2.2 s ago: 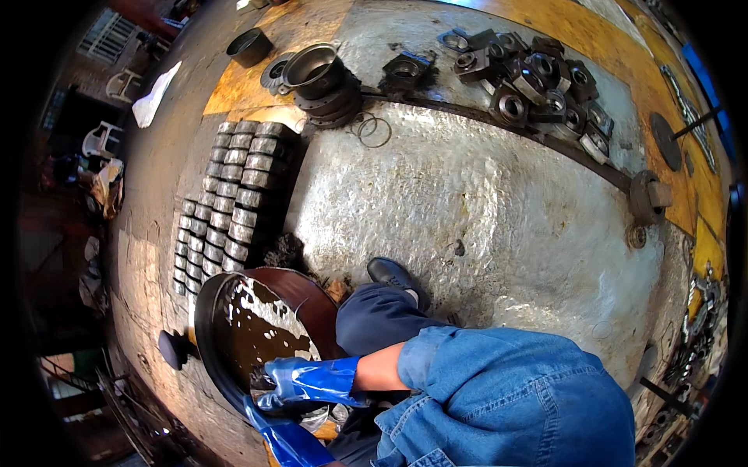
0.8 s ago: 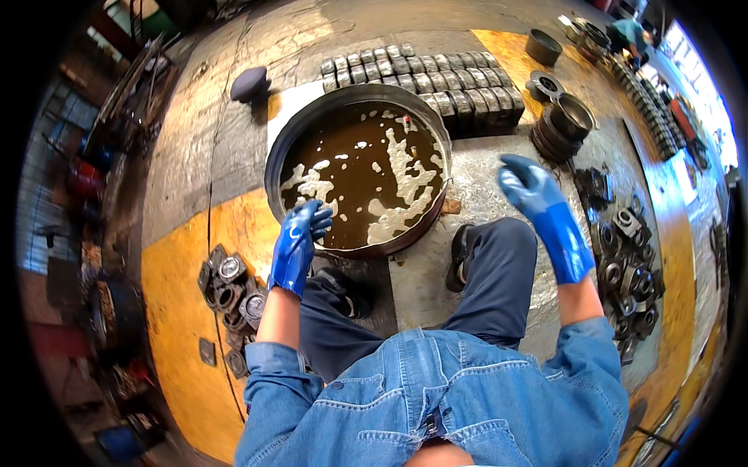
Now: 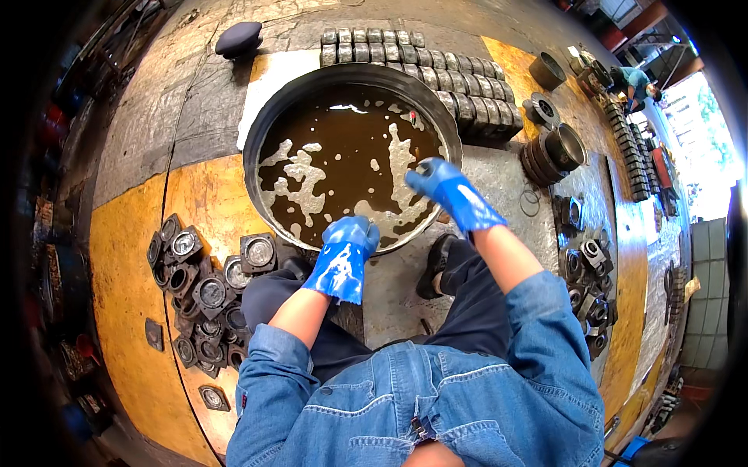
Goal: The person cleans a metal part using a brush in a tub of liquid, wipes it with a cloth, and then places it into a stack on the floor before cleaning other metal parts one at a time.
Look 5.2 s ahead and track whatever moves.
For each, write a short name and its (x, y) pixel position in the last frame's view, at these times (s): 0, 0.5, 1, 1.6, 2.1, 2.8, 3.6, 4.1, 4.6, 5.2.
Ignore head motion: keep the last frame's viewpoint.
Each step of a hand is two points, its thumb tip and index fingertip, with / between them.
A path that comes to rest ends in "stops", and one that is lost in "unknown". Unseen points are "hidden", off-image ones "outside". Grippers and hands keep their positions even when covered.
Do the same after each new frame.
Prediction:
red-handled brush: (413, 117) (412, 117) (399, 118) (385, 224) (373, 240) (368, 239) (367, 258) (383, 247) stops
left hand: (373, 228)/(363, 229) (374, 246)/(368, 242) (372, 238)/(367, 234) (360, 216)/(355, 215) (367, 223)/(354, 220) (369, 230)/(351, 220) (367, 239)/(352, 231) (360, 253)/(353, 242) (331, 251)/(317, 250) (277, 245)/(264, 233)
right hand: (407, 177)/(421, 167) (401, 126)/(419, 130) (398, 125)/(402, 122) (404, 217)/(393, 211) (387, 244)/(383, 229) (422, 225)/(421, 221) (431, 206)/(422, 205) (416, 208)/(386, 221) (501, 229)/(479, 225) (546, 432)/(542, 435)

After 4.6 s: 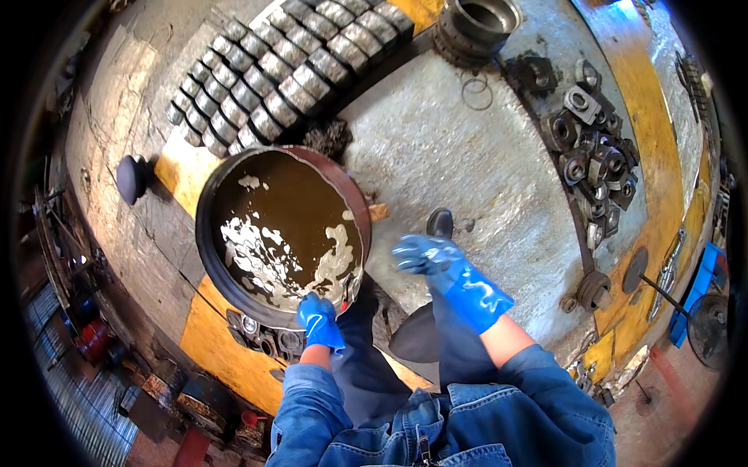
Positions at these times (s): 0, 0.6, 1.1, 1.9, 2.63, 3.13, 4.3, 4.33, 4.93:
left hand: (324, 299)/(316, 300) (292, 355)/(281, 354) (328, 347)/(329, 349) (349, 331)/(354, 334) (406, 308)/(415, 308) (421, 288)/(429, 284) (408, 252)/(425, 232) (407, 252)/(422, 231) (419, 257)/(426, 240)
right hand: (421, 243)/(403, 238) (572, 330)/(569, 333) (589, 233)/(585, 240) (572, 76)/(576, 91) outside/(530, 1) outside (214, 118)/(214, 113) (220, 123)/(218, 120) (260, 158)/(263, 160)

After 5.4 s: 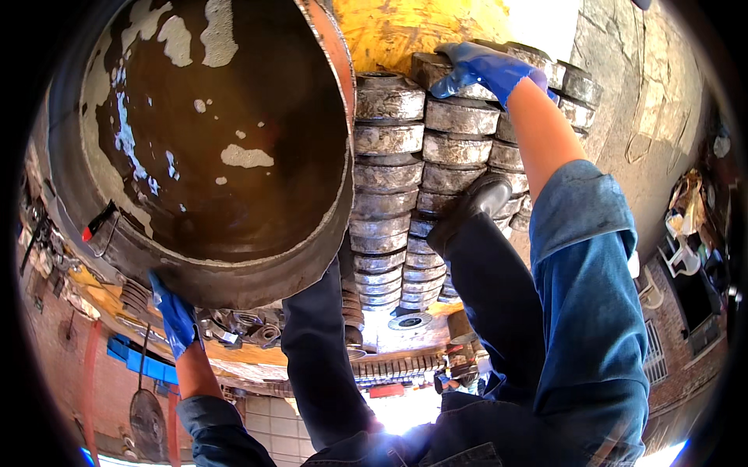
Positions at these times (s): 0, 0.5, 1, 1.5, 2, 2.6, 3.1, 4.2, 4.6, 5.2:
curved metal bearing housing: (446, 74) (474, 123) (295, 408) (171, 252) (197, 235) (183, 273) stops
curved metal bearing housing: (524, 56) (524, 56) (524, 56) (524, 56) (524, 56) (524, 56) (524, 56) (525, 84) (414, 353) (260, 227)
left hand: (152, 268)/(169, 258) (160, 260)/(176, 252) (177, 241)/(190, 234) (163, 250)/(177, 235) (160, 261)/(170, 240) (171, 258)/(187, 241) (165, 260)/(185, 254) (160, 260)/(178, 254) (170, 250)/(186, 243) (171, 253)/(186, 244)
right hand: (438, 52)/(440, 63) (484, 165)/(501, 111) (388, 428)/(376, 345) (244, 276)/(246, 262) (251, 268)/(256, 261) (269, 299)/(269, 292) (536, 131)/(555, 109) (526, 97)/(532, 81) (429, 388)/(457, 309) (253, 206)/(255, 201)

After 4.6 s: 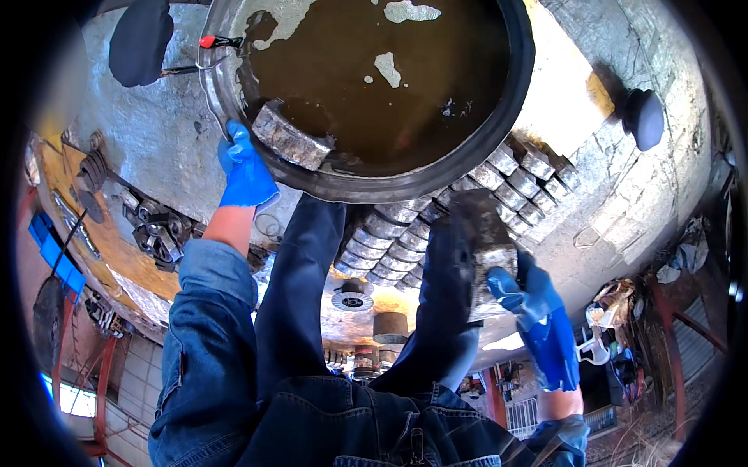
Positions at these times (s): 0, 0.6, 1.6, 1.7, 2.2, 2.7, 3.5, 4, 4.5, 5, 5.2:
curved metal bearing housing: (484, 251) (367, 146) (352, 146) stops
curved metal bearing housing: (503, 159) (503, 159) (503, 159) (503, 159) (521, 151) (527, 224) (410, 144) (410, 144) (404, 135) stops
curved metal bearing housing: (566, 175) (566, 175) (566, 175) (566, 175) (566, 175) (566, 175) (566, 175) (566, 175) (566, 175) (554, 160) (551, 160)
left hand: (238, 118)/(243, 124) (245, 119)/(252, 123) (204, 129)/(215, 139) (193, 133)/(210, 135) (183, 141)/(200, 140) (212, 130)/(218, 140) (243, 118)/(252, 121) (237, 119)/(248, 129) (202, 127)/(214, 126) (184, 134)/(193, 136) (184, 135)/(192, 135)
right hand: (493, 270)/(502, 239) (379, 129)/(371, 128) (529, 172)/(543, 155) (533, 176)/(547, 155) (524, 160)/(525, 151) (528, 256)/(540, 223) (430, 127)/(413, 124) (391, 116)/(403, 120) (558, 188)/(571, 180) (567, 157)/(565, 153) (562, 158)/(561, 153)

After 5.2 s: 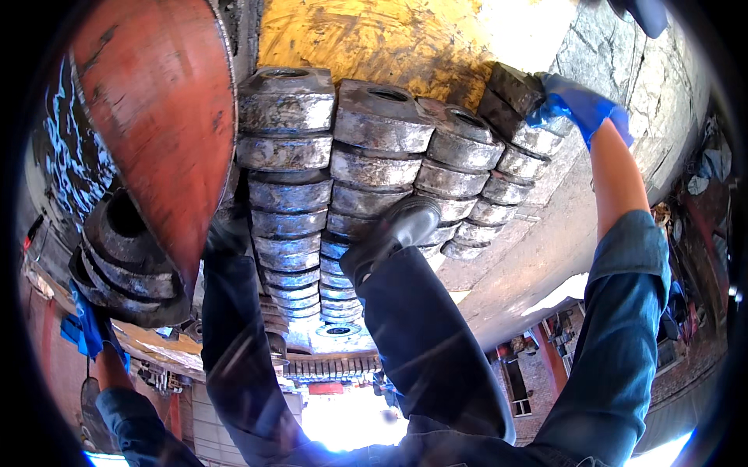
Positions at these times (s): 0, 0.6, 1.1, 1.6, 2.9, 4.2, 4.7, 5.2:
curved metal bearing housing: (518, 90) (454, 209) (162, 376) (189, 155) (117, 190) stops
curved metal bearing housing: (518, 128) (518, 128) (518, 128) hidden (512, 119) hidden (104, 83) (70, 101)
left hand: (77, 280)/(88, 267) (85, 268)/(103, 255) (82, 263)/(101, 246) (92, 255)/(105, 243) (103, 216)/(68, 174) (188, 171)/(113, 141) (150, 190)/(95, 164) (144, 192)/(90, 161)
right hand: (535, 81)/(533, 72) (458, 288)/(464, 218) (214, 459)/(220, 389) (182, 128)/(220, 104) (527, 122)/(527, 107) unknown

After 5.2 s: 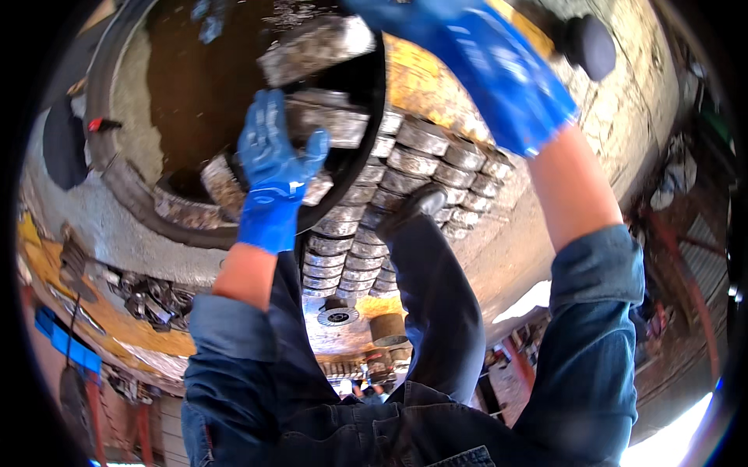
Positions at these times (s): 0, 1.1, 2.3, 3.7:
curved metal bearing housing: (497, 167) (502, 163) (333, 7) hidden
left hand: (324, 129)/(278, 90) (311, 134)/(269, 89) (350, 130)/(303, 84) (267, 127)/(237, 90)
right hand: (362, 8)/outside (507, 165)/(494, 168) outside (482, 168)/(479, 173)

